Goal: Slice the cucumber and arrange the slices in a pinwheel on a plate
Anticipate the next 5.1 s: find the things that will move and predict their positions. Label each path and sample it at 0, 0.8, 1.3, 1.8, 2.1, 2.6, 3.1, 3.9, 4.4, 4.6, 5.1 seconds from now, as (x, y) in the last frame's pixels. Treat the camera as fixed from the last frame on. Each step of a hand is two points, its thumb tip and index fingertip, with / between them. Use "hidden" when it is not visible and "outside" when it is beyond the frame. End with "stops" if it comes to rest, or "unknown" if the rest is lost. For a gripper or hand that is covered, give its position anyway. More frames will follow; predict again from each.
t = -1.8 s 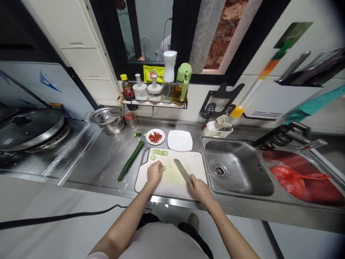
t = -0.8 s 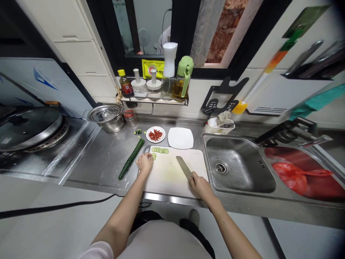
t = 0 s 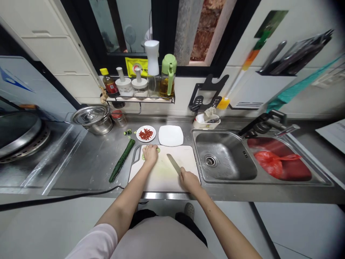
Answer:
kitchen knife: (176, 167) (159, 174) (170, 170) (167, 172) (167, 172) (166, 172) (166, 172) (166, 172) (172, 176) (173, 174) (177, 166)
cucumber slice: (158, 150) (156, 158) (155, 164) stops
right hand: (182, 174)/(181, 173) (164, 179)/(164, 179) (174, 174)/(174, 175) (176, 179)/(175, 179) (175, 179)/(174, 178) (175, 179)/(172, 177) (176, 178)/(172, 177) (175, 179)/(172, 177) (180, 183)/(178, 182) (180, 180)/(180, 180) (181, 171)/(183, 172)

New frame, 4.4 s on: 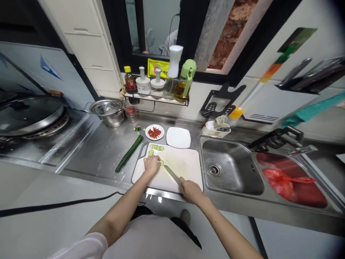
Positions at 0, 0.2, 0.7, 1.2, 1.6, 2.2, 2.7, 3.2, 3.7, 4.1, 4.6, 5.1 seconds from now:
kitchen knife: (175, 177) (176, 175) (182, 168) (182, 167) (182, 167) (182, 167) (181, 167) (177, 170) (171, 173) (170, 172) (168, 171) (168, 170)
cucumber slice: (162, 163) (161, 163) (161, 162) (150, 154) stops
cucumber slice: (162, 148) (162, 148) (162, 148) (162, 148) (162, 148) (162, 148) (161, 161) stops
left hand: (159, 162)/(159, 161) (159, 162)/(159, 162) (159, 163)/(160, 161) (149, 155)/(149, 154) (151, 153)/(151, 151) (162, 148)/(162, 147) (160, 160)/(159, 159) (156, 159)/(157, 159) stops
right hand: (183, 185)/(181, 184) (183, 182)/(183, 182) (185, 174)/(186, 174) (186, 174)/(186, 174) (186, 174)/(186, 174) (186, 174)/(186, 174) (186, 175)/(185, 174) (182, 177)/(183, 176) (178, 180)/(177, 179) (178, 182)/(175, 179) (177, 179)/(173, 176) (176, 179)/(173, 177)

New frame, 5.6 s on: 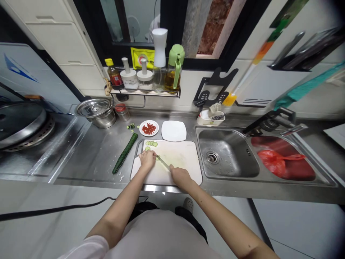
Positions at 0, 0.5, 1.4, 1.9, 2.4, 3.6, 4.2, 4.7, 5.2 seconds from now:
kitchen knife: (166, 165) (168, 167) (175, 168) (177, 164) (177, 164) (177, 164) (172, 168) stops
cucumber slice: (158, 158) (159, 158) (149, 158) (147, 155) hidden hidden hidden hidden hidden
cucumber slice: (155, 144) (155, 144) (155, 144) (155, 144) (155, 144) (159, 156) stops
left hand: (154, 156)/(156, 156) (154, 156)/(157, 156) (147, 158)/(147, 156) (143, 155)/(145, 154) (148, 150)/(148, 148) (156, 155)/(158, 153) stops
right hand: (176, 172)/(172, 170) (177, 174)/(174, 172) (182, 174)/(181, 174) (183, 171)/(183, 171) (183, 172)/(183, 171) (185, 173)/(182, 168) (181, 175)/(178, 174) stops

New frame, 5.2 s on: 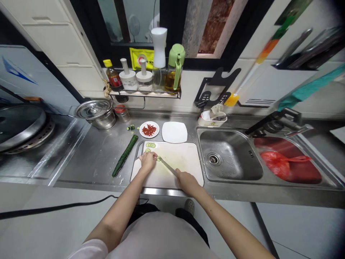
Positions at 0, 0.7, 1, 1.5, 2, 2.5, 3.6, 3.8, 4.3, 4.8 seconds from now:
kitchen knife: (171, 169) (169, 168) (170, 168) (169, 167) (171, 169) (174, 171) (182, 161) stops
cucumber slice: (159, 159) (159, 158) (159, 159) (159, 158) (159, 158) (159, 158) (147, 160) (146, 159) hidden hidden
left hand: (155, 157)/(157, 157) (155, 157)/(157, 157) (155, 158)/(157, 157) (155, 158)/(157, 157) (155, 158)/(157, 157) (159, 158)/(157, 156) (144, 159)/(144, 158) (144, 158)/(145, 157) (152, 146)/(152, 142) (153, 147)/(154, 146)
right hand: (180, 177)/(177, 175) (178, 175)/(175, 173) (179, 176)/(176, 174) (179, 176)/(176, 173) (182, 178)/(178, 176) (183, 179)/(181, 178) (188, 170)/(188, 170) stops

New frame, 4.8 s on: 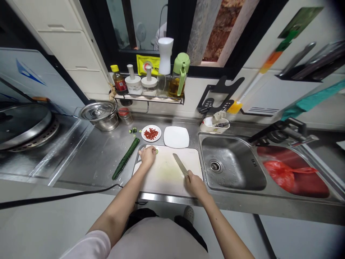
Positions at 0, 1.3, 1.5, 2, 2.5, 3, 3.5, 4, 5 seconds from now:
kitchen knife: (182, 167) (173, 176) (173, 175) (173, 175) (171, 175) (174, 178) (172, 175) (177, 178) (184, 168)
cucumber slice: (156, 151) (162, 164) (162, 164) (162, 164) (162, 164) (161, 164) (161, 164) (162, 164) (146, 168)
left hand: (154, 151)/(155, 150) (159, 161)/(159, 160) (158, 161)/(159, 160) (158, 161)/(160, 160) (159, 161)/(159, 160) (159, 161)/(159, 160) (159, 161)/(159, 160) (159, 161)/(160, 161) (143, 167)/(143, 166)
right hand: (189, 176)/(188, 176) (182, 185)/(180, 185) (181, 185)/(180, 184) (182, 184)/(179, 183) (181, 185)/(178, 182) (184, 188)/(181, 186) (182, 186)/(179, 184) (185, 188)/(184, 187) (188, 176)/(188, 177)

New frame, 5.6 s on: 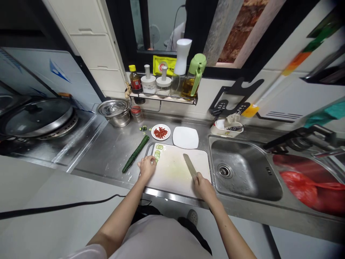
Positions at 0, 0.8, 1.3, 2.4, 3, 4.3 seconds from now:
kitchen knife: (192, 169) (191, 169) (191, 168) (182, 178) stops
cucumber slice: (161, 147) (161, 147) (163, 149) (171, 167) stops
left hand: (154, 161)/(155, 160) (160, 148)/(160, 146) (160, 148)/(163, 147) (168, 163)/(168, 161) stops
right hand: (196, 178)/(196, 178) (196, 178)/(195, 178) (196, 178)/(195, 178) (190, 187)/(189, 188) stops

